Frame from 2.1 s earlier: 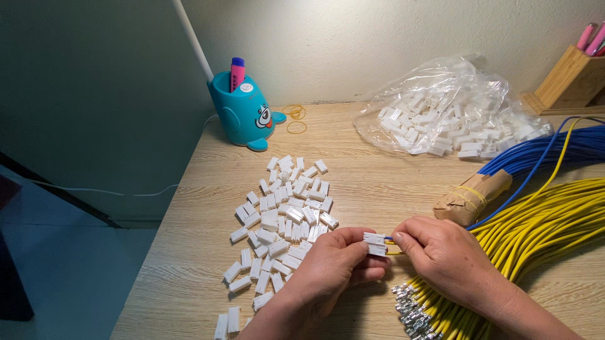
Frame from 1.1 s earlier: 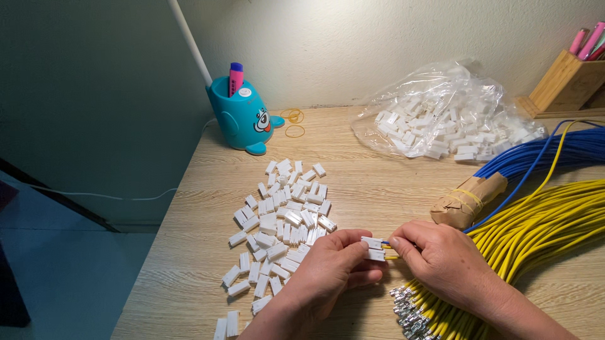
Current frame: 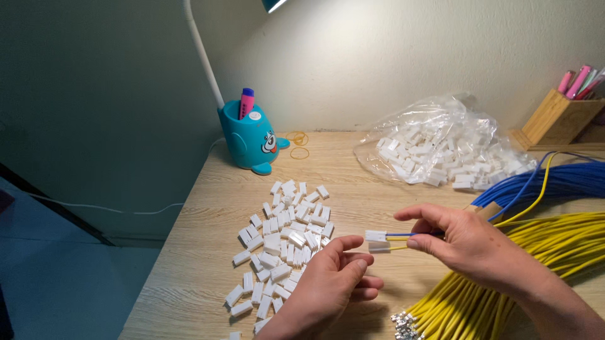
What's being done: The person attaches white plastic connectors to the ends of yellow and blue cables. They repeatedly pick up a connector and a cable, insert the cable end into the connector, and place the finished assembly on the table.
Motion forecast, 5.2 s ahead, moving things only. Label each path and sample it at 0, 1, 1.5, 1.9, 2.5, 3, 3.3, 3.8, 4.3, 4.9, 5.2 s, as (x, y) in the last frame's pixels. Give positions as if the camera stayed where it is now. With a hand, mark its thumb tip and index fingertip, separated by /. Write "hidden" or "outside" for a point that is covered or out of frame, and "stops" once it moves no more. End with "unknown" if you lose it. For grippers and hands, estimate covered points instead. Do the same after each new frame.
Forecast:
blue and yellow cable pair with white connector: (520, 193) (488, 152) (485, 152) (491, 156) (560, 167) (520, 197) (488, 201) stops
yellow cable with white connector: (401, 248) (499, 174) (542, 181) (553, 180) outside (460, 226) (477, 226) stops
blue cable bundle wrapped in brown paper: (544, 181) (544, 181) (544, 181) outside outside outside outside (540, 156) stops
white plastic connector: hidden hidden hidden hidden hidden hidden hidden (394, 279) (396, 250) (367, 251) (374, 255)
yellow cable with metal terminal: hidden hidden hidden hidden hidden hidden hidden hidden (439, 304) (408, 250) (402, 248)
left hand: (366, 259)/(364, 244) (336, 283)/(339, 279) (390, 282)/(396, 274) (474, 259)/(486, 247) (467, 199)/(462, 189) (440, 166)/(440, 157) (439, 168)/(442, 160) (395, 277)/(396, 274) (396, 257)/(403, 249) (372, 262)/(372, 243) (377, 259)/(380, 250)
right hand: (409, 243)/(395, 222) (390, 161)/(382, 145) (402, 169)/(402, 160) (417, 162)/(416, 162) (543, 183)/(522, 172) (424, 258)/(420, 237) (438, 258)/(428, 226) (438, 291)/(440, 289) (433, 300)/(435, 300) (413, 253)/(408, 251) (408, 251)/(404, 251)

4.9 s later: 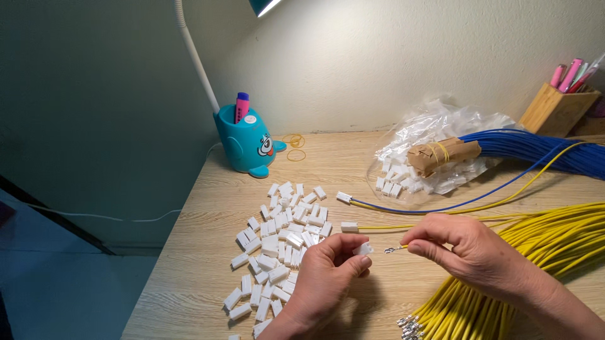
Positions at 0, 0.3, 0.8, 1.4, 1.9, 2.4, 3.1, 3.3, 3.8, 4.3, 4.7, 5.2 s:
white plastic connector: (364, 249) (373, 251) (370, 251) (373, 250) (372, 249) (377, 252) (378, 250) (377, 251) (379, 253) (383, 257) stops
yellow cable with metal terminal: (405, 246) (400, 245) (398, 248) (396, 255) (397, 251) (393, 256) (391, 257) stops
left hand: (370, 260)/(369, 241) (374, 257)/(378, 248) (363, 247)/(371, 246) (366, 252)/(375, 245) (373, 259)/(374, 244) (377, 263)/(379, 246) (374, 262)/(378, 248) (372, 264)/(377, 251) (373, 265)/(376, 251) (377, 270)/(380, 257) (377, 272)/(380, 260) (375, 270)/(376, 255)
right hand: (410, 249)/(405, 248) (405, 248)/(401, 249) (402, 250)/(401, 250) (398, 256)/(400, 256) (400, 253)/(401, 252) (394, 259)/(397, 258) (393, 260)/(399, 260) (392, 262)/(397, 263) (393, 261)/(395, 260) (391, 264)/(397, 266) (391, 267)/(396, 267) (389, 265)/(393, 263)

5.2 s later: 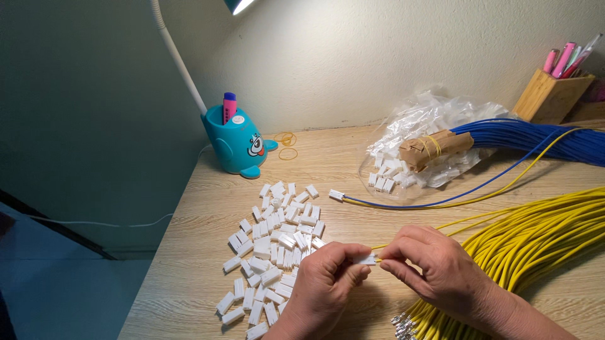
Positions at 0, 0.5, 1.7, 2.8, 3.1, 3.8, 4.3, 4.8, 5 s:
white plastic connector: (366, 259) (367, 264) (365, 240) stops
yellow cable with metal terminal: (380, 260) (377, 264) (380, 246) (393, 236) stops
white plastic connector: hidden hidden hidden (381, 267) (374, 270) (369, 258) (374, 263) (371, 257) (372, 257)
yellow cable with metal terminal: hidden hidden hidden (419, 310) (406, 296) (401, 258) stops
left hand: (367, 268)/(368, 253) (370, 270)/(369, 256) (303, 237)/(305, 223) (384, 271)/(382, 272) (385, 277)/(385, 264) (369, 263)/(374, 249) (373, 266)/(380, 252) (369, 260)/(372, 252) (368, 259)/(372, 252)
right hand: (381, 263)/(385, 261) (380, 267)/(383, 265) (393, 242)/(396, 230) (421, 311)/(422, 304) (420, 303)/(426, 296) (403, 260)/(404, 259) stops

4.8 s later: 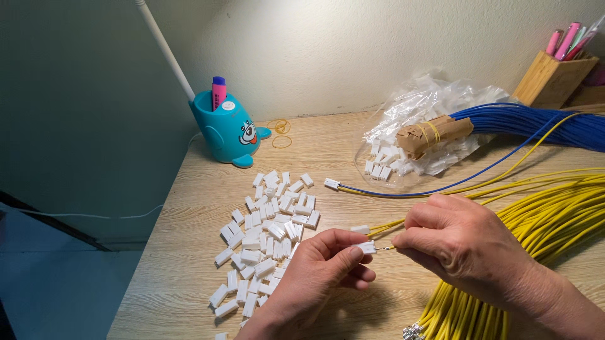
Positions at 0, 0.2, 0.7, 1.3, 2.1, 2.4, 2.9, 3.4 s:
yellow cable with metal terminal: (393, 247) (394, 247) (394, 247) (383, 249) stops
right hand: (395, 248)/(399, 247) (396, 247)/(400, 248) (396, 247)/(402, 248) (384, 253)/(387, 252) (385, 253)/(390, 255) (382, 254)/(389, 257) (380, 254)/(382, 253) (381, 252)/(386, 252)

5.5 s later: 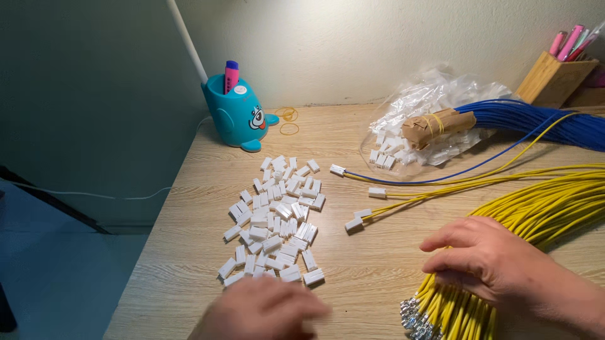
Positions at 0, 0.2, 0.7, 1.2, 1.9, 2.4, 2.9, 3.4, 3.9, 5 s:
white plastic connector: (314, 277) (321, 272) (339, 259) (363, 243) (362, 239) (359, 239) (365, 243) (365, 242) (371, 242) (377, 248)
yellow cable with metal terminal: hidden (430, 281) (411, 238) (413, 238) (410, 240) (407, 242) (405, 246) (406, 243) (404, 243) (397, 244)
left hand: (301, 303)/(311, 282) (313, 291)/(308, 278) (344, 266)/(346, 257) (367, 255)/(371, 236) (362, 243)/(372, 227) (356, 243)/(352, 230) (363, 246)/(359, 235) (363, 245)/(358, 234) (371, 251)/(364, 239) (379, 260)/(377, 244)
right hand: (433, 278)/(425, 269) (430, 285)/(426, 282) (425, 239)/(412, 238) (422, 243)/(421, 240) (420, 242)/(420, 243) (417, 245)/(417, 244) (414, 250)/(411, 246) (415, 247)/(413, 243) (411, 247)/(412, 244) (402, 248)/(406, 248)

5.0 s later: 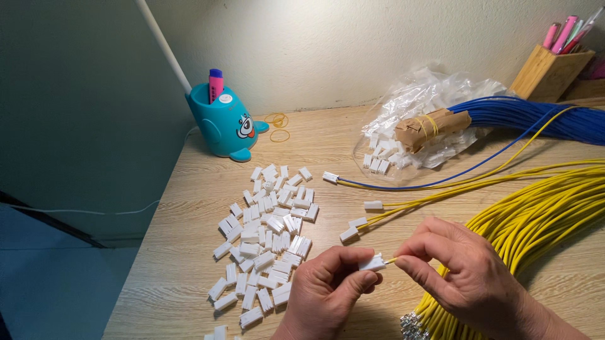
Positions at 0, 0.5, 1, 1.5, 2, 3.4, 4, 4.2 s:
white plastic connector: (372, 263) (371, 269) (376, 268) (374, 270) (376, 269) (359, 198) (357, 230) (357, 230)
yellow cable with metal terminal: (392, 260) (388, 265) (391, 266) (389, 270) (391, 269) (375, 199) (408, 229) (408, 229)
left hand: (375, 276)/(372, 259) (379, 283)/(371, 267) (379, 283)/(374, 265) (378, 284)/(372, 267) (378, 282)/(375, 266) (288, 219)/(296, 205) (313, 277)/(322, 280) (353, 274)/(362, 267)
right hand: (398, 265)/(402, 264) (395, 267)/(399, 264) (395, 268)/(392, 264) (393, 274)/(390, 267) (395, 271)/(393, 267) (373, 201)/(375, 196) (428, 306)/(423, 300) (423, 285)/(426, 286)

